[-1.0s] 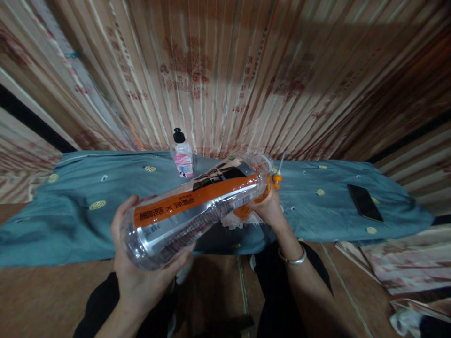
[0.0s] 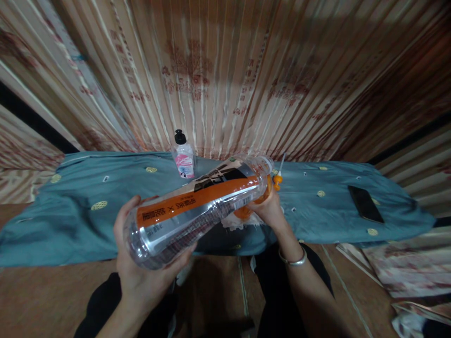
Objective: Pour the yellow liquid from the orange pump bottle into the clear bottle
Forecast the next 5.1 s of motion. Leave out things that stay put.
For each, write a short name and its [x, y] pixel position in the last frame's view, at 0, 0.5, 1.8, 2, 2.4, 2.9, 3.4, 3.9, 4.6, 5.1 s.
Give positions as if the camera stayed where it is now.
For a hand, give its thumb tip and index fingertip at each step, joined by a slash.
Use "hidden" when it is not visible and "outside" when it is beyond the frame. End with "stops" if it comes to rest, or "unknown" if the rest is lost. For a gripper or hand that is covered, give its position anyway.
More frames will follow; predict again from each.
left hand: [194, 235]/[143, 194] [194, 234]/[138, 192] [196, 239]/[140, 196] [197, 242]/[137, 199] [197, 244]/[139, 199] [199, 245]/[140, 200] [195, 244]/[142, 203] [195, 243]/[140, 200] [198, 243]/[138, 199] [204, 247]/[138, 197]

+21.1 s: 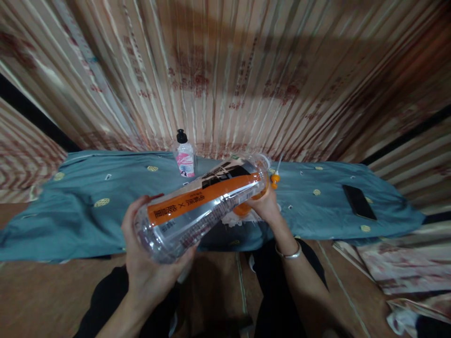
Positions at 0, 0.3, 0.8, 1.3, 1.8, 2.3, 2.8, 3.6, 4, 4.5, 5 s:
large clear plastic bottle with orange label: [200, 207] [202, 206] [203, 204] [199, 201] [197, 201] [196, 207] [193, 205] [189, 202] stops
left hand: [200, 234]/[146, 191] [199, 233]/[149, 195] [200, 233]/[150, 198] [191, 230]/[150, 196] [190, 226]/[149, 192] [193, 232]/[148, 199] unknown
right hand: [237, 195]/[252, 173] [238, 195]/[251, 172] [234, 193]/[249, 170] [234, 192]/[247, 171] [235, 193]/[248, 171] [235, 194]/[248, 172] [234, 193]/[249, 170] [229, 193]/[251, 165] [233, 194]/[251, 169] stops

